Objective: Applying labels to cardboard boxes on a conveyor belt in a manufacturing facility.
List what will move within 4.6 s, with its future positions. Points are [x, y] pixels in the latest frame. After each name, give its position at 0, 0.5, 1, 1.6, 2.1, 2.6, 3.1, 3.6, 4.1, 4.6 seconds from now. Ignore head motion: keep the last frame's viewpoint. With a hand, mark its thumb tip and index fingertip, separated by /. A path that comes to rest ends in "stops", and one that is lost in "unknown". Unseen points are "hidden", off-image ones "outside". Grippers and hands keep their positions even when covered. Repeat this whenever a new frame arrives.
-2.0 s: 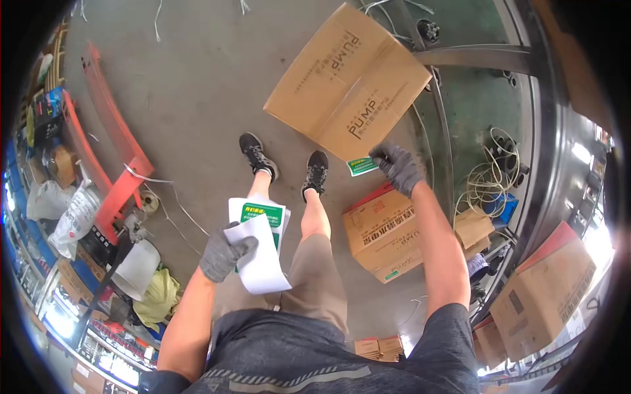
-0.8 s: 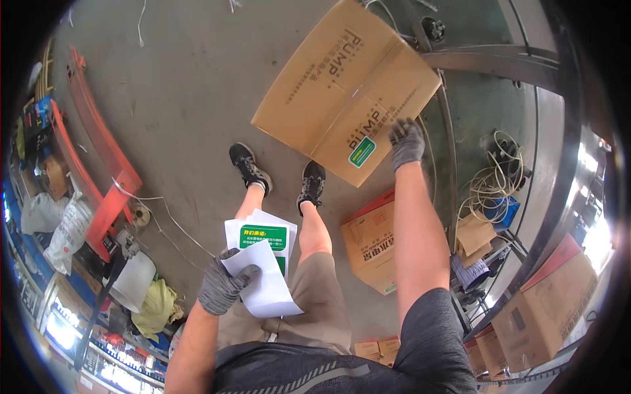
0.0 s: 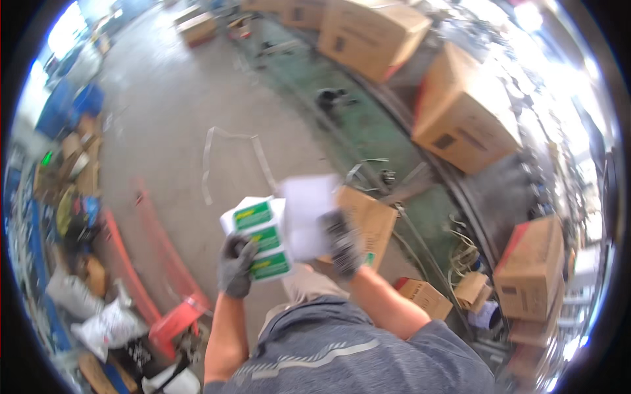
stack of green label sheets: [258, 236] [258, 137] [289, 90] [306, 57] [319, 51] [359, 51] [384, 59] stops
left hand: [254, 245]/[247, 243] [257, 149]/[222, 123] [283, 97]/[293, 104] [304, 59]/[315, 68] [316, 54]/[324, 61] [357, 58]/[360, 54] [383, 64]/[384, 63] stops
right hand: [319, 242]/[320, 218] [267, 155]/[274, 144] [302, 89]/[325, 67] [321, 46]/[326, 41] [336, 36]/[344, 37] [362, 47]/[366, 47] [393, 54]/[395, 53] [391, 55]/[393, 58] [385, 52]/[390, 54] [399, 59]/[398, 62]

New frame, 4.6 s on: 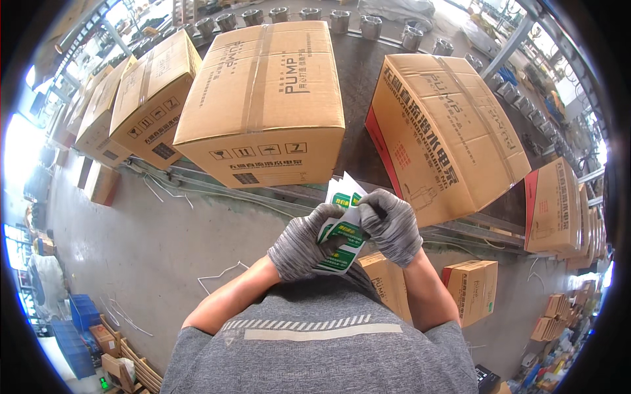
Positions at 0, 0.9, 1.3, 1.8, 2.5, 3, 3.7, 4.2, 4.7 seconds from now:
stack of green label sheets: [341, 227] [332, 218] [335, 213] [335, 205] [284, 193] [252, 199] [256, 198] [251, 199] [258, 217]
green sticker label: [356, 202] [487, 167] [493, 170] [482, 168] [482, 168] [482, 168] [482, 168] [482, 168] hidden
green sticker label: hidden [346, 212] [350, 205] [349, 195] [255, 192] [208, 199] [218, 205] [189, 185] [302, 90]
green sticker label: hidden [329, 240] [333, 236] [333, 232] [298, 232] [278, 225] [286, 228] [286, 240] [288, 243]
left hand: [343, 242]/[338, 215] [327, 217]/[322, 203] [331, 212]/[324, 197] [330, 206]/[321, 185] [265, 181]/[273, 176] [254, 197]/[255, 198] [257, 196]/[257, 200] [254, 195]/[260, 193] [239, 211]/[242, 210]
right hand: [361, 207]/[361, 208] [495, 168]/[491, 171] [501, 169]/[497, 169] [501, 178]/[492, 191] [302, 204]/[311, 196] [265, 199]/[246, 180] [272, 204]/[259, 198] [264, 228]/[242, 226] [326, 75]/[316, 74]

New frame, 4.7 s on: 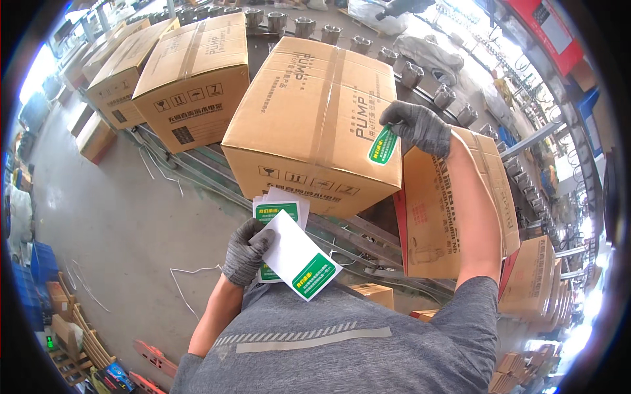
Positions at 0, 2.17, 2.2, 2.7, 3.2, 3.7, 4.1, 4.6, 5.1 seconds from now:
stack of green label sheets: [288, 244] [158, 180] [156, 176] [141, 123] [124, 136] [114, 144] [117, 143] [109, 130] [87, 133]
green sticker label: [384, 145] [220, 116] [220, 116] hidden hidden hidden hidden hidden hidden
green sticker label: [314, 276] [156, 206] [154, 202] [143, 133] [104, 60] [154, 75] stops
left hand: [271, 233]/[271, 232] [166, 190]/[164, 192] [165, 186]/[163, 188] [145, 132]/[141, 137] [116, 139]/[114, 142] [105, 146]/[104, 147] [109, 145]/[108, 145] [102, 131]/[103, 133] [82, 137]/[80, 131]
right hand: [394, 130]/[386, 125] [165, 198]/[155, 194] [163, 194]/[154, 190] [153, 125]/[142, 127] [123, 52]/[122, 51] [163, 74]/[160, 72] [162, 71]/[163, 77] [117, 99]/[120, 87] [95, 120]/[100, 120]

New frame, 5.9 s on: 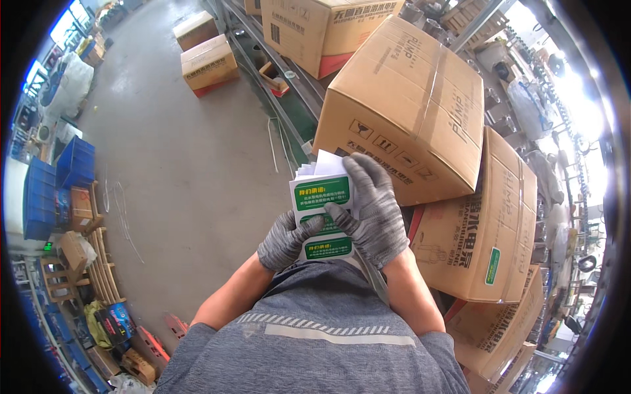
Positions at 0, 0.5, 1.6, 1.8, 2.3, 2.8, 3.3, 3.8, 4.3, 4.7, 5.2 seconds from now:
stack of green label sheets: [322, 207] [314, 169] [255, 128] [251, 126] [250, 129] [260, 135] [261, 133] [263, 130] [269, 128] [275, 144] [263, 145]
green sticker label: [321, 193] [313, 160] [266, 106] [262, 105] [256, 105] [273, 111] [266, 112] [270, 110] [280, 116] [282, 110] [385, 75]
green sticker label: hidden hidden hidden hidden hidden hidden hidden hidden hidden [277, 152] [267, 143]
left hand: [318, 219]/[325, 208] [309, 186]/[314, 180] [250, 131]/[258, 128] [248, 129]/[252, 128] [249, 130]/[249, 121] [256, 141]/[264, 137] [261, 147]/[264, 132] [266, 144]/[265, 130] [270, 147]/[271, 129] [269, 153]/[268, 139] [255, 139]/[257, 132]
right hand: [331, 205]/[354, 159] [325, 170]/[339, 133] [249, 122]/[271, 90] [249, 123]/[272, 84] [269, 117]/[274, 99] [277, 111]/[288, 92] [260, 131]/[268, 119] [269, 124]/[274, 119] [265, 127]/[279, 118] [298, 112]/[295, 116] [392, 93]/[390, 90]

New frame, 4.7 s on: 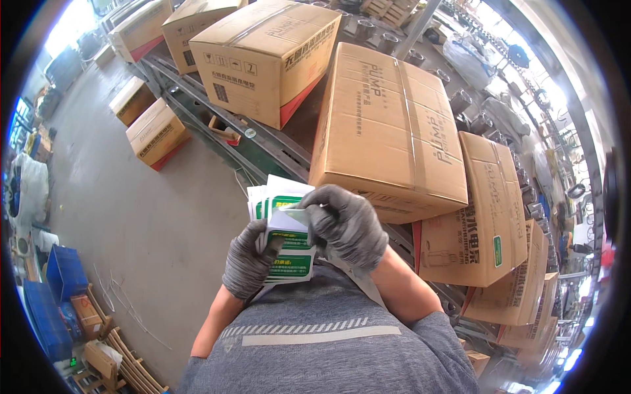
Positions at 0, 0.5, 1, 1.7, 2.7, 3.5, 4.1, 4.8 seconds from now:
stack of green label sheets: [284, 231] [268, 232] [256, 229] [207, 227] [181, 120] [173, 88] [161, 87] [154, 87]
green sticker label: [294, 214] [372, 133] [375, 154] [374, 144] stops
green sticker label: [290, 239] [271, 228] [258, 226] [209, 226] [183, 124] [176, 92] [159, 94] [152, 92]
left hand: [283, 243]/[275, 228] [259, 230]/[255, 220] [246, 228]/[242, 218] [200, 225]/[203, 216] [173, 116]/[179, 119] [173, 84]/[178, 86] [160, 87]/[168, 87] [155, 82]/[163, 79]
right hand: [309, 210]/[306, 213] [381, 147]/[379, 144] [385, 120]/[371, 122] [221, 226]/[217, 192] [192, 118]/[196, 101] [181, 88]/[185, 76] [165, 78]/[172, 62] [159, 77]/[162, 71]

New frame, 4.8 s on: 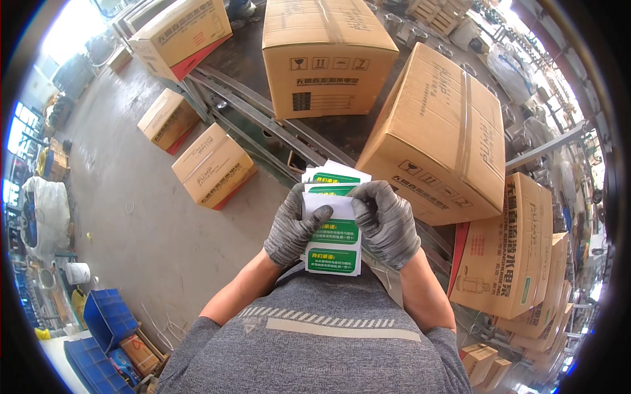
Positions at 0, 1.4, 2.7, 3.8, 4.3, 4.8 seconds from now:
stack of green label sheets: [332, 219] [346, 222] [339, 228] [310, 219] [256, 211] [244, 181]
green sticker label: [334, 231] [344, 242] [432, 130] [427, 124] [436, 123] [436, 123]
left hand: [328, 205]/[325, 186] [333, 217]/[341, 213] [321, 212]/[328, 207] [283, 205]/[293, 199] [245, 198]/[254, 193] [250, 185]/[252, 183]
right hand: [350, 209]/[354, 199] [360, 233]/[356, 221] [442, 115]/[433, 99] [417, 95]/[416, 84] [281, 224]/[261, 198] [255, 194]/[238, 182]

